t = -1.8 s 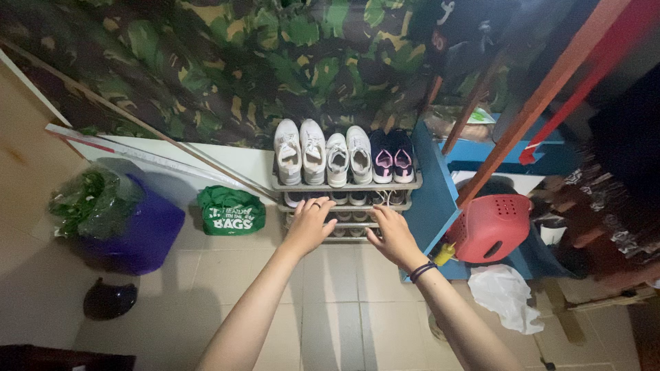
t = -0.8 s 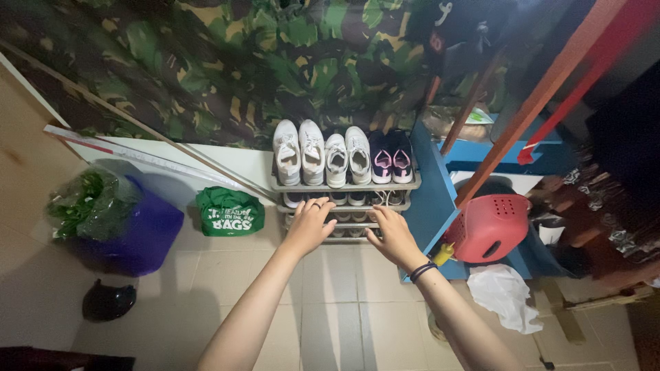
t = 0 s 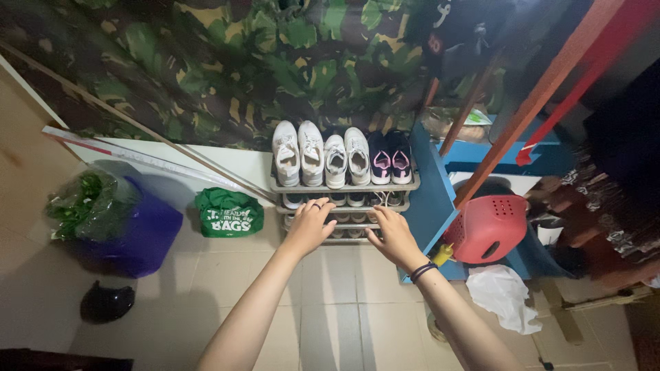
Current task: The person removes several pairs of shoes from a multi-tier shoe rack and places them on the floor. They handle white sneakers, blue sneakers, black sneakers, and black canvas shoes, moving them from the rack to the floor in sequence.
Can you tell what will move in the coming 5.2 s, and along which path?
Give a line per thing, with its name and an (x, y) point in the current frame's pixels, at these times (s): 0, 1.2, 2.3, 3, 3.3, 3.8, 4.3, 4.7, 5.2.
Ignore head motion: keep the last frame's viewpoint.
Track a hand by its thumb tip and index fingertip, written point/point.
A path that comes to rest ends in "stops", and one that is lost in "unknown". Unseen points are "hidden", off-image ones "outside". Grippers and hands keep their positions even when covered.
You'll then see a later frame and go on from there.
left hand: (335, 223)/(332, 206) (313, 222)/(312, 205) (282, 195)/(280, 181) (265, 140)/(263, 130) (258, 126)/(254, 118) (258, 115)/(254, 115) (255, 131)/(251, 130) (264, 159)/(257, 153) (281, 163)/(276, 162)
right hand: (366, 232)/(371, 213) (348, 231)/(350, 211) (317, 201)/(320, 180) (309, 132)/(310, 116) (303, 120)/(303, 107) (304, 116)/(309, 107) (306, 128)/(310, 123) (301, 139)/(303, 135) (295, 158)/(292, 152)

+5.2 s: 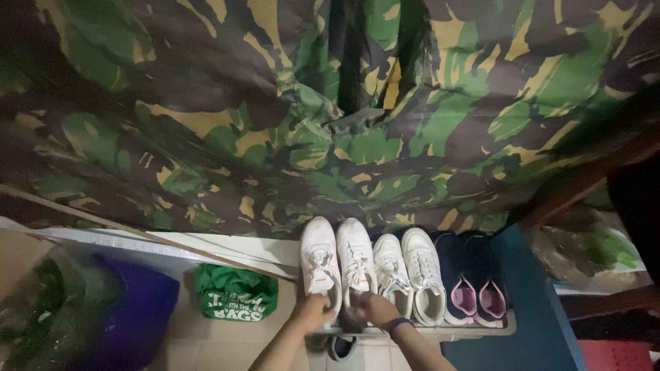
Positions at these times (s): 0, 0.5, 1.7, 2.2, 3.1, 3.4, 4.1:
pair of white sneakers: (338, 269) (339, 256) (334, 262) (331, 271) outside outside outside
left hand: (335, 314)/(327, 307) (339, 321)/(349, 294) (346, 318)/(339, 300) (349, 331)/(340, 312) outside outside outside
right hand: (355, 311)/(351, 295) (357, 316)/(355, 298) (366, 317)/(365, 306) (372, 316)/(374, 308) outside outside outside

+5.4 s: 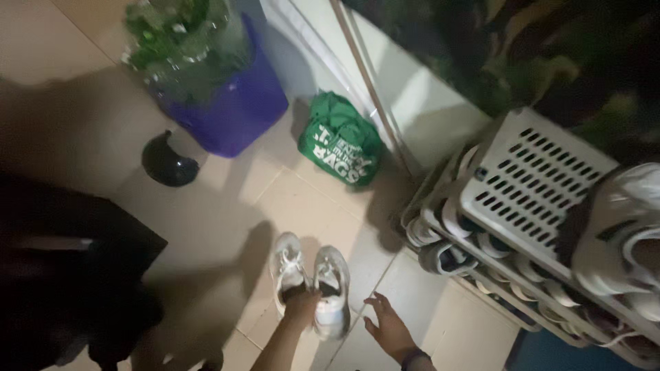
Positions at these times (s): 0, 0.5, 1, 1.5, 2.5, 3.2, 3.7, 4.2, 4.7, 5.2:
pair of white sneakers: (310, 281) (326, 232) (329, 239) (340, 230) stops
white sneaker: (620, 227) (620, 227) (620, 227) (620, 227) (620, 227) (620, 227) (620, 227) (620, 227) (620, 227) (620, 184)
left hand: (321, 294)/(321, 295) (323, 256)/(326, 254) (325, 256)/(326, 254) (342, 261)/(342, 253) (392, 318)/(391, 316) (457, 311)/(466, 300) (556, 280)/(559, 266) (659, 308)/(657, 299) outside (639, 243)/(642, 228)
right hand: (365, 320)/(367, 301) (361, 293)/(363, 280) (361, 288)/(363, 278) (367, 290)/(368, 278) (460, 341)/(466, 319) outside/(566, 367) outside/(640, 349) outside outside outside

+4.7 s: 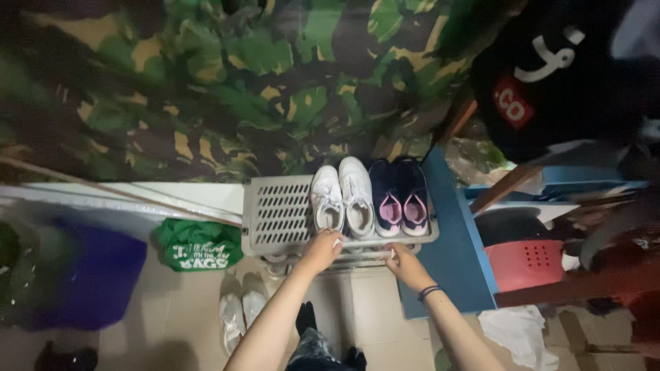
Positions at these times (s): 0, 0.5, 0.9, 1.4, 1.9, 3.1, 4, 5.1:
white sneaker: (327, 200) (330, 199) (331, 203) (324, 207) (309, 217) (302, 237) (289, 263) (214, 365)
white sneaker: (357, 197) (359, 193) (359, 193) (354, 199) (356, 198) (365, 207) (353, 243) (279, 284)
left hand: (341, 245)/(340, 240) (342, 233)/(342, 223) (335, 247)/(337, 233) (327, 248)/(327, 241) (301, 259)/(302, 249) (294, 279)/(295, 272) (295, 313)/(293, 301) outside
right hand: (386, 259)/(387, 246) (370, 237)/(371, 228) (371, 236)/(371, 226) (369, 235)/(371, 224) (359, 238)/(358, 226) (363, 236)/(361, 227) (364, 279)/(361, 267) (297, 324)/(292, 310)

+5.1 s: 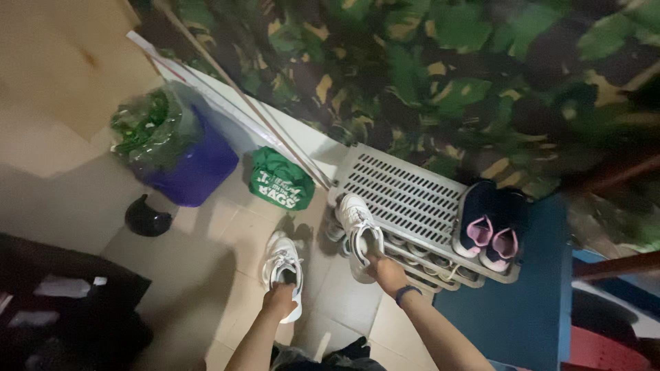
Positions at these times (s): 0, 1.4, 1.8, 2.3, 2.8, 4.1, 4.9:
white sneaker: (283, 272) (236, 344) (238, 342) (239, 319) (231, 284) (233, 296) (233, 296)
white sneaker: (361, 235) (299, 308) (286, 311) (278, 296) (259, 275) (256, 281) (256, 281)
left hand: (294, 303)/(293, 289) (252, 359)/(245, 344) (254, 355)/(246, 342) (252, 335)/(246, 324) (242, 303)/(240, 296) (246, 294)/(243, 289) (276, 278)/(274, 269)
right hand: (369, 272)/(367, 259) (298, 328)/(297, 314) (284, 326)/(282, 311) (279, 304)/(276, 296) (263, 291)/(259, 282) (275, 292)/(274, 279) (326, 293)/(330, 276)

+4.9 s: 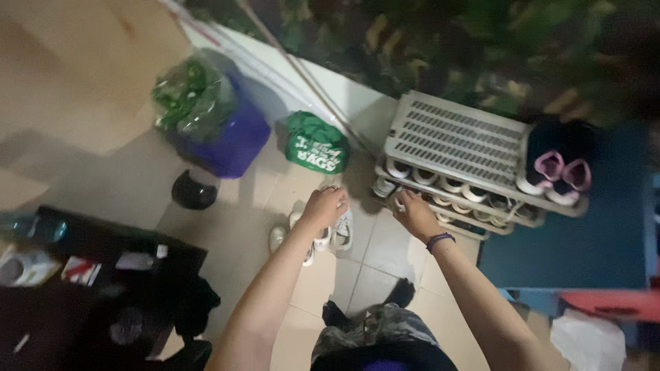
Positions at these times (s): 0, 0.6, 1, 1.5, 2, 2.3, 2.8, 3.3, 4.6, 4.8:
left hand: (347, 205)/(343, 197) (416, 225)/(415, 215) (472, 250)/(470, 234) (525, 277)/(524, 256) (540, 252)/(545, 236) (545, 221)/(551, 210) (539, 193)/(543, 183) (534, 189)/(535, 185) (518, 187)/(520, 178) (507, 176)/(518, 167)
right hand: (395, 214)/(396, 199) (464, 244)/(469, 229) (516, 272)/(530, 257) (561, 306)/(576, 288) (560, 284)/(576, 268) (566, 251)/(579, 238) (566, 220)/(578, 211) (566, 211)/(572, 205) (552, 207)/(554, 196) (555, 203)/(551, 184)

